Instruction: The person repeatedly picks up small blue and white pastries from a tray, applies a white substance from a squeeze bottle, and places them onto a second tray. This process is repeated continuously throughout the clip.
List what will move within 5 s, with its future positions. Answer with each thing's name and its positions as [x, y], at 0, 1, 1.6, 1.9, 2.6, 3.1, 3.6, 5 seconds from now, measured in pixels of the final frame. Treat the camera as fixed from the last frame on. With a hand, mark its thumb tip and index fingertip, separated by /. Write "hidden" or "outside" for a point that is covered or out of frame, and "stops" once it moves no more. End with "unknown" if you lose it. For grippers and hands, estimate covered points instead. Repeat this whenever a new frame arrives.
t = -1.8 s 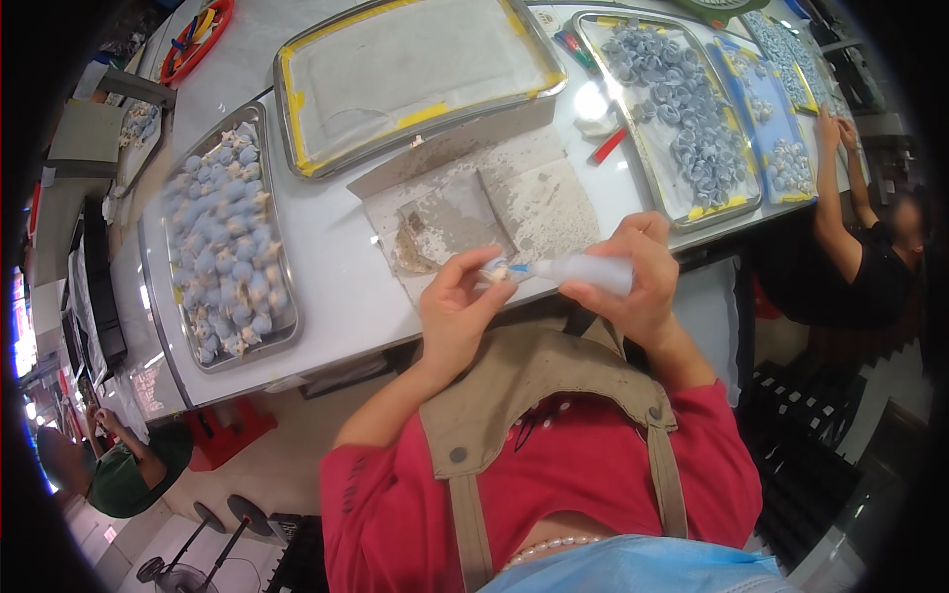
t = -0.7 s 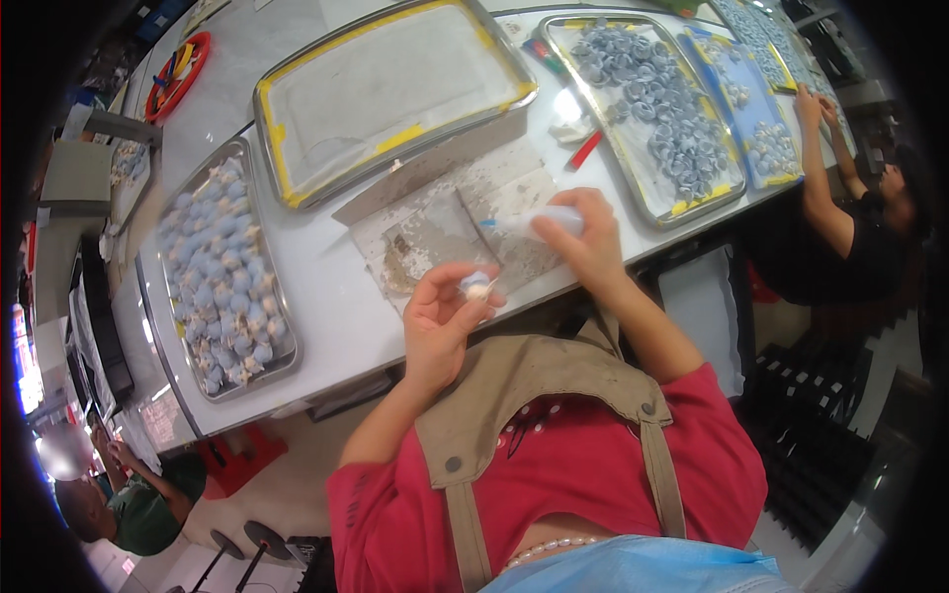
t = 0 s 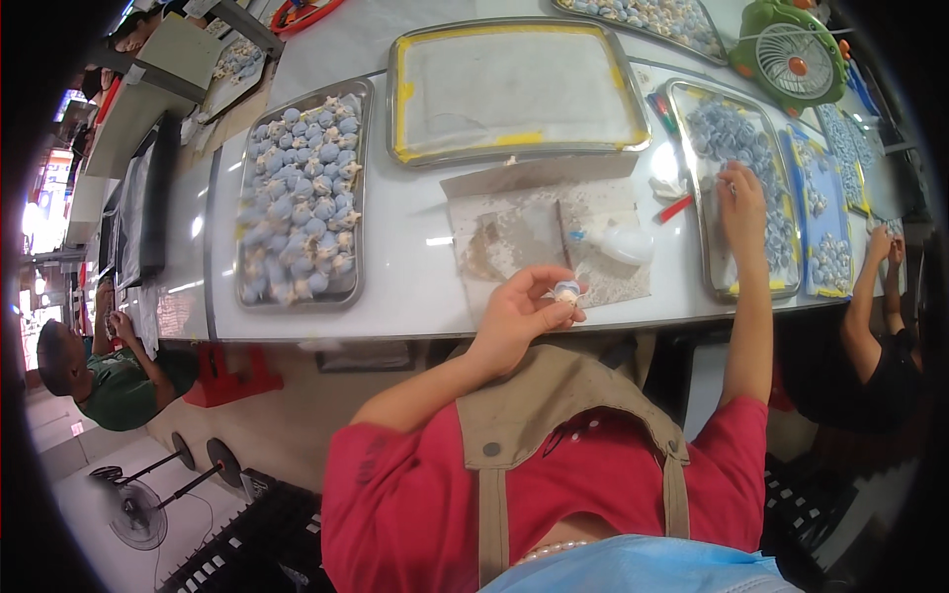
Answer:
small blue and cream figurine: [566, 292] [562, 296] [565, 294] [565, 300] [569, 325] [560, 317] [560, 315] hidden
small light blue cap: hidden [570, 292] [568, 290] [567, 298] [569, 325] [561, 316] [560, 313] hidden
left hand: [567, 307]/[568, 276] [562, 303]/[568, 275] [563, 302]/[569, 276] [563, 309]/[571, 285] [562, 334]/[574, 316] [551, 327]/[566, 305] [560, 335]/[565, 300] [379, 208]/[368, 187]
right hand: [724, 184]/[724, 175] [579, 315]/[584, 295] [582, 312]/[587, 297] [581, 315]/[586, 303] [574, 338]/[566, 294] [565, 330]/[560, 286] [573, 329]/[560, 286] [675, 50]/[673, 51]

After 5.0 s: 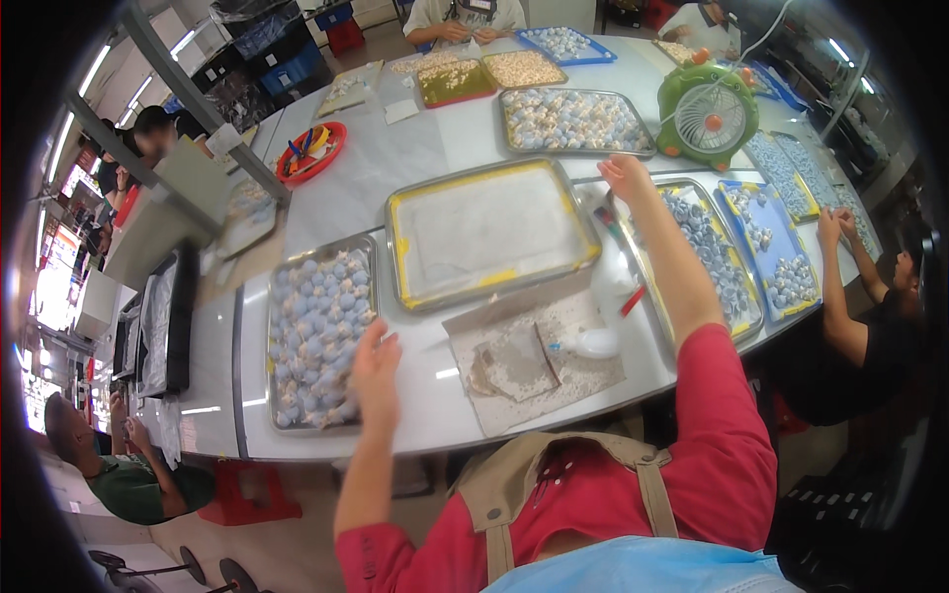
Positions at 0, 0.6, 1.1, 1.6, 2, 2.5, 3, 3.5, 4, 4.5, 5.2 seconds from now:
empty metal tray with yellow tape: [491, 230] [467, 222] [463, 121] [546, 117] [563, 114] stops
metal tray of blue and cream figurines: [574, 120] [574, 126] [519, 170] [491, 197] [494, 198] [482, 197] [482, 197] [483, 207] [482, 214] [481, 216] [485, 225]
dark slim hand tool: hidden hidden hidden [590, 246] [590, 246] [590, 246] [594, 242] [598, 237] [610, 222] [601, 245] [601, 245]
left hand: [392, 346]/[380, 329] [372, 282]/[367, 277] [382, 173]/[378, 175] [489, 121]/[489, 131] [496, 122]/[495, 127] [490, 129]/[474, 122] [440, 260]/[439, 247] [442, 274]/[446, 263] [449, 282]/[449, 275] [444, 288]/[452, 277] [418, 269]/[403, 265]
right hand: [611, 155]/[610, 156] [590, 147]/[591, 149] [525, 195]/[524, 192] [507, 239]/[503, 240] [586, 177]/[582, 172] [565, 190]/[568, 188] [590, 242]/[589, 234] [601, 249]/[601, 248] [613, 243]/[617, 239] [596, 250]/[581, 237] [616, 313]/[613, 297]

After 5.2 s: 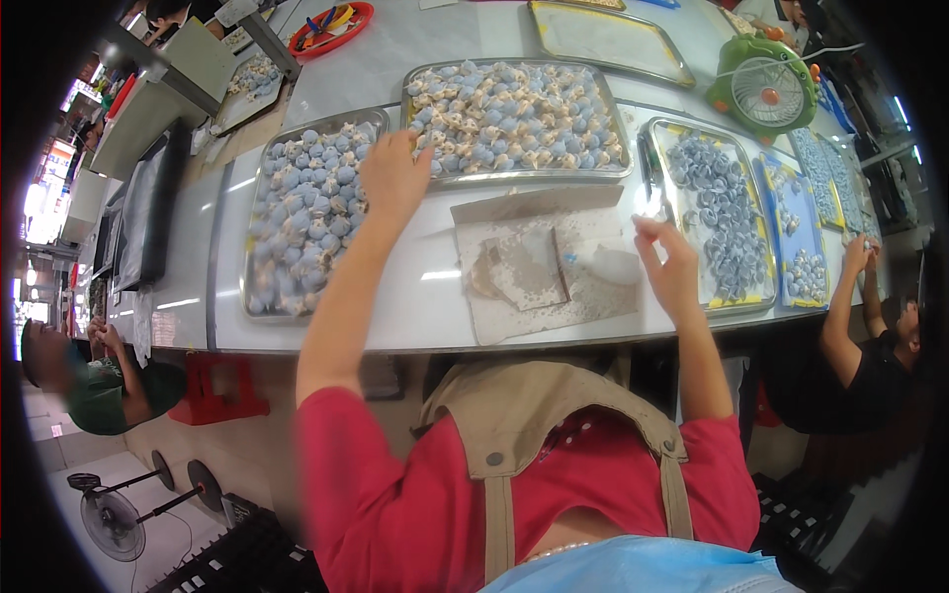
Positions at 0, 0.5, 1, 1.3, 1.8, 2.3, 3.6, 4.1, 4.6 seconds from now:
white squeeze bottle with blue tip: [612, 265] [611, 260] [609, 264] [610, 264] [609, 263] [609, 263] [630, 271] [633, 299] [629, 318]
metal tray of blue capped figurines: [311, 213] [311, 213] [315, 213] [302, 215] [284, 219] [287, 221] [310, 229] stops
small blue and cream figurine: hidden [469, 158] [395, 257] [319, 280] [366, 200] [365, 207] [527, 290] [541, 303] [546, 315]
left hand: [431, 151]/[415, 145] [476, 171]/[460, 151] [403, 260]/[381, 244] [328, 287]/[309, 276] [371, 209]/[354, 196] [375, 215]/[360, 203] [514, 296]/[519, 273] [544, 322]/[539, 288] [548, 331]/[545, 297]
right hand: [640, 240]/[640, 222] [627, 276]/[634, 251] [617, 284]/[626, 254] [618, 284]/[627, 254] [617, 281]/[624, 252] [619, 281]/[626, 252] [627, 286]/[634, 271] [638, 306]/[641, 290] [612, 330]/[640, 309]

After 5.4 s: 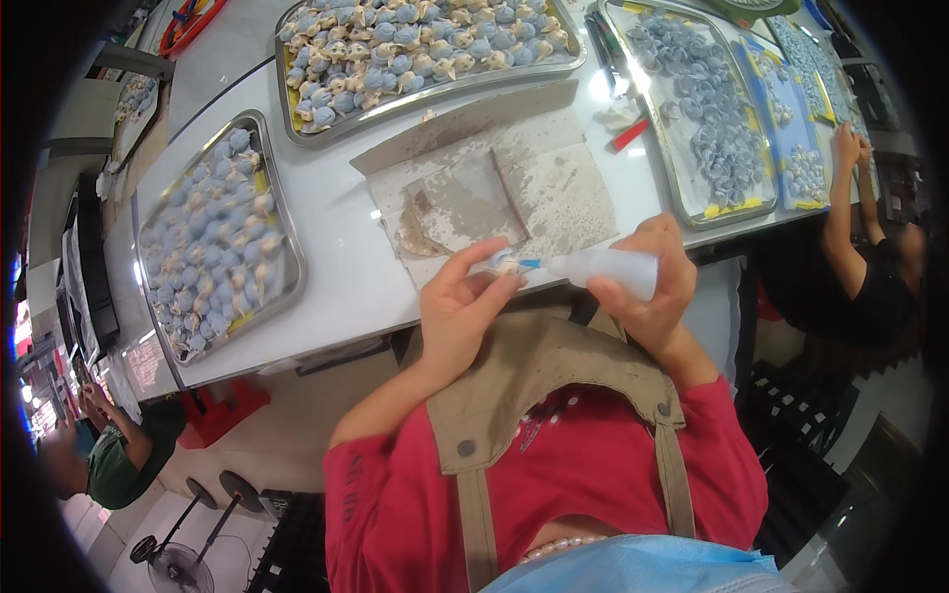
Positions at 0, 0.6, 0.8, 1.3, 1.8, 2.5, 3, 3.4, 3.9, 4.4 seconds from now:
white squeeze bottle with blue tip: [608, 270] [606, 262] [608, 258] [573, 183] [575, 171] stops
small blue and cream figurine: [504, 262] [505, 263] [500, 262] [488, 265] [514, 259] [510, 257] [513, 266] [524, 287] [527, 292] [216, 212]
small light blue cap: hidden hidden hidden hidden hidden [515, 252] [515, 263] [524, 285] [527, 291] [216, 211]
left hand: [512, 283]/[502, 242] [509, 275]/[501, 240] [501, 274]/[497, 239] [484, 276]/[487, 245] [513, 272]/[508, 235] [511, 274]/[510, 232] [515, 281]/[520, 247] [519, 305]/[526, 264] [514, 306]/[520, 276] [229, 199]/[218, 192]
right hand: [585, 278]/[618, 252] [585, 267]/[617, 248] [594, 257]/[622, 238] [595, 176]/[600, 168] [676, 121]/[670, 103] [533, 277]/[534, 258] [539, 275]/[541, 267] [534, 305]/[511, 252] [526, 305]/[507, 262] [582, 216]/[576, 201]

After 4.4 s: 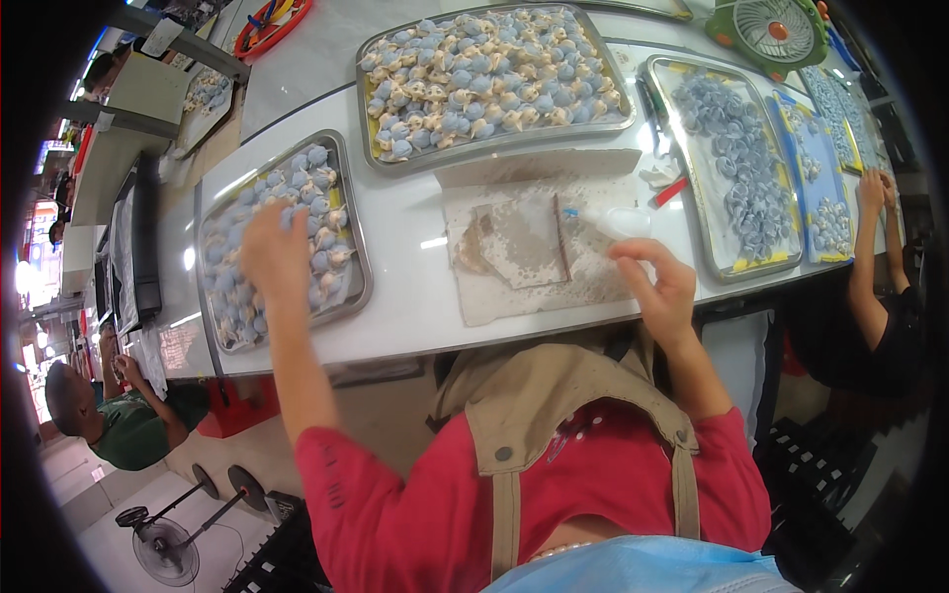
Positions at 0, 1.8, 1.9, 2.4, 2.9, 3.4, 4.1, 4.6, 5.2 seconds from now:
white squeeze bottle with blue tip: [620, 225] [636, 310] [631, 312] [641, 307] [646, 283] [622, 221] stops
small blue and cream figurine: hidden [547, 299] [545, 300] [549, 299] [538, 296] [551, 303] [573, 283] [563, 288] [569, 294]
small light blue cap: hidden hidden hidden hidden hidden hidden [635, 251] [568, 284] [570, 291]
left hand: [303, 207]/[293, 198] [556, 316]/[552, 280] [556, 318]/[551, 282] [556, 313]/[551, 282] [540, 307]/[535, 277] [551, 322]/[552, 287] [568, 294]/[573, 266] [565, 299]/[567, 264] [570, 307]/[571, 271]
right hand: [623, 263]/[619, 250] [617, 319]/[644, 295] [611, 320]/[639, 296] [622, 314]/[647, 295] [632, 287]/[650, 271] [700, 189]/[708, 182] [632, 257]/[648, 232] [585, 307]/[588, 286] [593, 309]/[591, 300]

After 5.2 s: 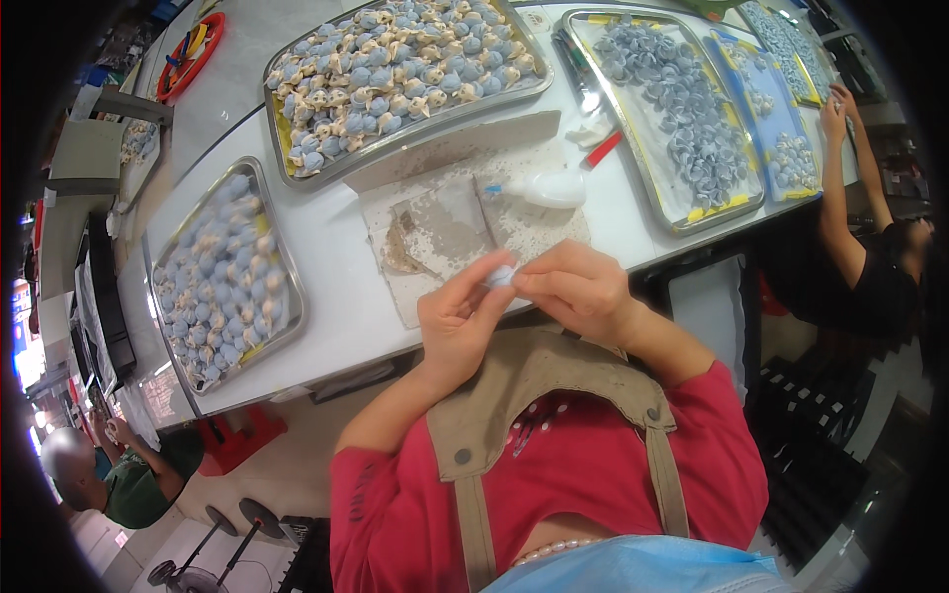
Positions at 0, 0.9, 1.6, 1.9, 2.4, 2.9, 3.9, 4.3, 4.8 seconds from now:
white squeeze bottle with blue tip: [549, 188] [549, 188] [549, 188] [549, 188] [549, 188] [548, 188] [578, 286] [574, 283] [575, 273]
small blue and cream figurine: [501, 279] [506, 299] [495, 298] [243, 242] hidden hidden hidden hidden hidden
small blue and cream figurine: hidden hidden hidden hidden hidden [441, 255] [487, 276] stops
small light blue cap: [503, 276] [506, 298] [495, 297] [242, 241] hidden hidden hidden hidden hidden
left hand: [506, 292]/[501, 254] [494, 317]/[500, 274] [486, 308]/[484, 275] [254, 243]/[240, 231] [297, 159]/[297, 137] [423, 260]/[421, 229] [497, 293]/[482, 258] stops
right hand: [531, 290]/[524, 282] [511, 323]/[496, 261] [499, 315]/[486, 269] [545, 239]/[540, 204] [573, 223]/[568, 210] [562, 204]/[575, 166] [559, 297]/[589, 266] [558, 293]/[585, 264] [557, 285]/[584, 255]

